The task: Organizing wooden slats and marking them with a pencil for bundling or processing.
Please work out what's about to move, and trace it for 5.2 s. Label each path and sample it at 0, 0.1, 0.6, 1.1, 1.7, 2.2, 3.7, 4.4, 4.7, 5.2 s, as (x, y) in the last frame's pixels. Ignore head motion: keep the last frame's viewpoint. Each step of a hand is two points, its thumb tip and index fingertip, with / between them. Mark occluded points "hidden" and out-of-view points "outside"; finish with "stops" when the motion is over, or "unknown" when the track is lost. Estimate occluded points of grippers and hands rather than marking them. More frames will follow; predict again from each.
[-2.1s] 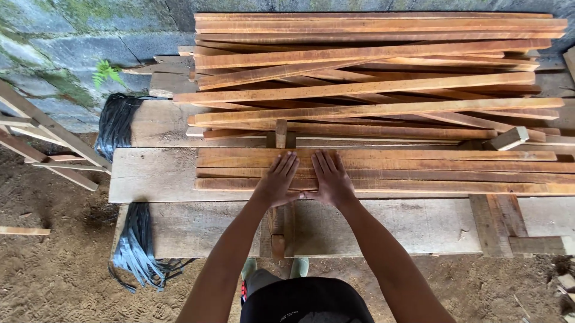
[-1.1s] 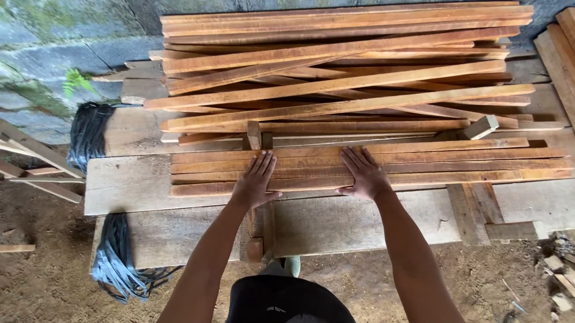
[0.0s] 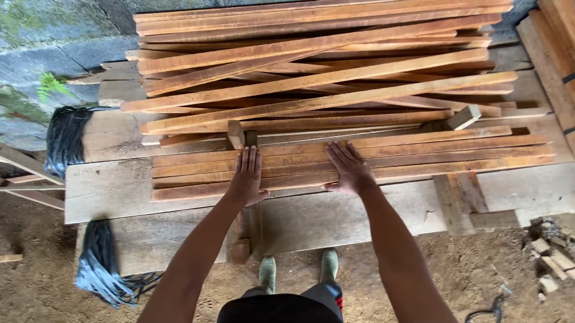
long pinkish-orange wooden slat: (352, 177) (352, 177) (352, 177) (352, 177) (352, 177) (357, 177) (352, 185) (353, 204) stops
left hand: (266, 194)/(260, 152) (278, 195)/(271, 151) (319, 192)/(314, 154) (319, 190)/(314, 150) (318, 190)/(317, 152) (292, 190)/(303, 155) (272, 198)/(289, 165) (275, 219)/(290, 187) (274, 222)/(290, 191) (279, 224)/(274, 212)
right hand: (327, 188)/(324, 148) (328, 190)/(327, 149) (331, 189)/(329, 152) (413, 180)/(415, 141) (410, 177)/(415, 142) (417, 177)/(414, 143) (424, 184)/(414, 155) (427, 199)/(417, 172) (429, 202)/(419, 175) (424, 209)/(421, 196)

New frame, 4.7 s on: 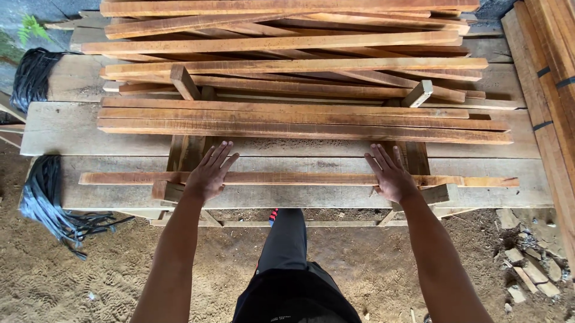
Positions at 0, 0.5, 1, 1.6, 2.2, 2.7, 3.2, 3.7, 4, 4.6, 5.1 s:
left hand: (220, 185)/(236, 154) (227, 189)/(225, 178) (273, 182)/(256, 188) (286, 174)/(276, 180) (243, 175)/(240, 188) (246, 176)/(241, 183) (252, 159)/(239, 154) (238, 130)/(235, 138) (235, 133)/(233, 141) (234, 134)/(215, 152) (247, 137)/(241, 136)
right hand: (378, 185)/(367, 154) (373, 192)/(374, 179) (359, 188)/(372, 188) (340, 187)/(341, 189) (368, 176)/(376, 182) (368, 176)/(375, 184) (369, 144)/(374, 157) (386, 128)/(384, 141) (384, 131)/(384, 142) (393, 140)/(407, 158) (360, 143)/(366, 141)

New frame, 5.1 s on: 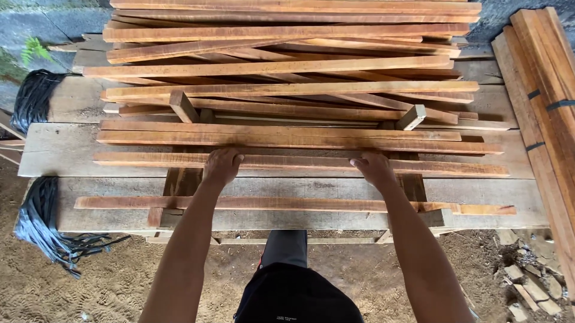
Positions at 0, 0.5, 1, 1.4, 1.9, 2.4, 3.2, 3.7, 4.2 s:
long dark-grained wooden slat: (299, 162) (300, 173) (303, 189) stops
left hand: (241, 157)/(236, 156) (240, 169)/(236, 168) (240, 186)/(237, 188) (239, 188)/(234, 191) (276, 220)/(260, 195) (218, 211)/(219, 194) (214, 217)/(207, 191) (241, 165)/(226, 170) (232, 141)/(230, 149)
right hand: (354, 164)/(360, 160) (355, 173)/(362, 170) (361, 189)/(365, 186) (359, 194)/(362, 192) (316, 220)/(322, 188) (364, 211)/(362, 194) (375, 217)/(372, 194) (359, 170)/(364, 171) (370, 139)/(367, 151)

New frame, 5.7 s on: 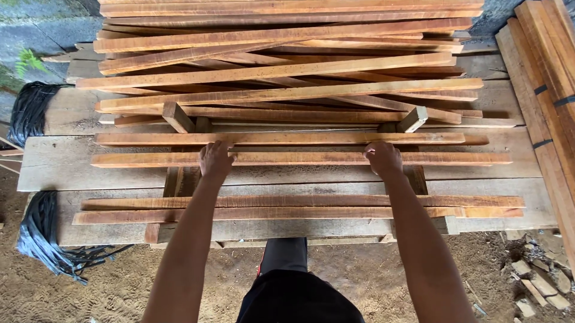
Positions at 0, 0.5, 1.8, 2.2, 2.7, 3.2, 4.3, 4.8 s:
long orange wooden slat: (301, 159) (299, 159) (301, 189) (300, 193) (304, 192) (299, 189) (294, 188) (294, 188)
left hand: (233, 158)/(230, 147) (235, 157)/(231, 152) (233, 186)/(230, 181) (258, 201)/(233, 192) (254, 211)/(254, 187) (215, 222)/(213, 185) (230, 139)/(227, 133) (239, 143)/(234, 137)
right hand: (367, 155)/(366, 153) (369, 156)/(366, 154) (374, 188)/(373, 185) (348, 221)/(361, 187) (337, 229)/(331, 188) (375, 226)/(374, 188) (363, 146)/(363, 137) (359, 148)/(356, 135)

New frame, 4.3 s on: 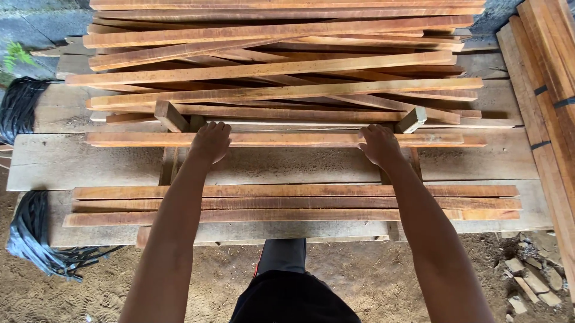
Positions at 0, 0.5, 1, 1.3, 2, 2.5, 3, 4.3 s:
orange wooden slat with stepped end: (287, 140) (288, 141) (282, 139) (284, 140) (285, 159) (285, 174) stops
left hand: (228, 141)/(225, 134) (237, 144)/(232, 138) (239, 138)/(233, 141) (237, 139)/(235, 138) (239, 157)/(236, 153) (239, 173)/(235, 168) (238, 174)/(234, 172) (218, 176)/(212, 170)
right hand: (362, 147)/(362, 138) (358, 149)/(355, 136) (344, 140)/(350, 137) (345, 139)/(351, 135) (347, 159)/(356, 152) (350, 175)/(359, 169) (353, 182)/(359, 176) (361, 178)/(369, 172)

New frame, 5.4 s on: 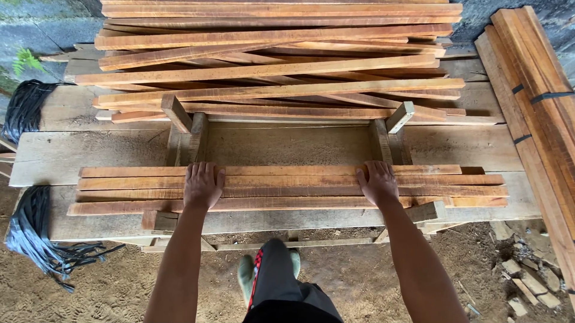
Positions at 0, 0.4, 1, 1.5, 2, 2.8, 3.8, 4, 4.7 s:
left hand: (223, 173)/(214, 168) (226, 173)/(216, 168) (232, 179)/(224, 168) (164, 189)/(159, 165) (77, 176)/(89, 162) (74, 176)/(96, 166) (117, 188)/(117, 170) (122, 194)/(112, 175) (141, 226)/(129, 199)
right hand: (359, 172)/(366, 165) (357, 168)/(366, 165) (272, 170)/(279, 174) (212, 176)/(225, 165) (211, 179)/(224, 166) (221, 172)/(230, 167) (221, 172)/(230, 163) (212, 181)/(226, 165) (204, 214)/(213, 190)

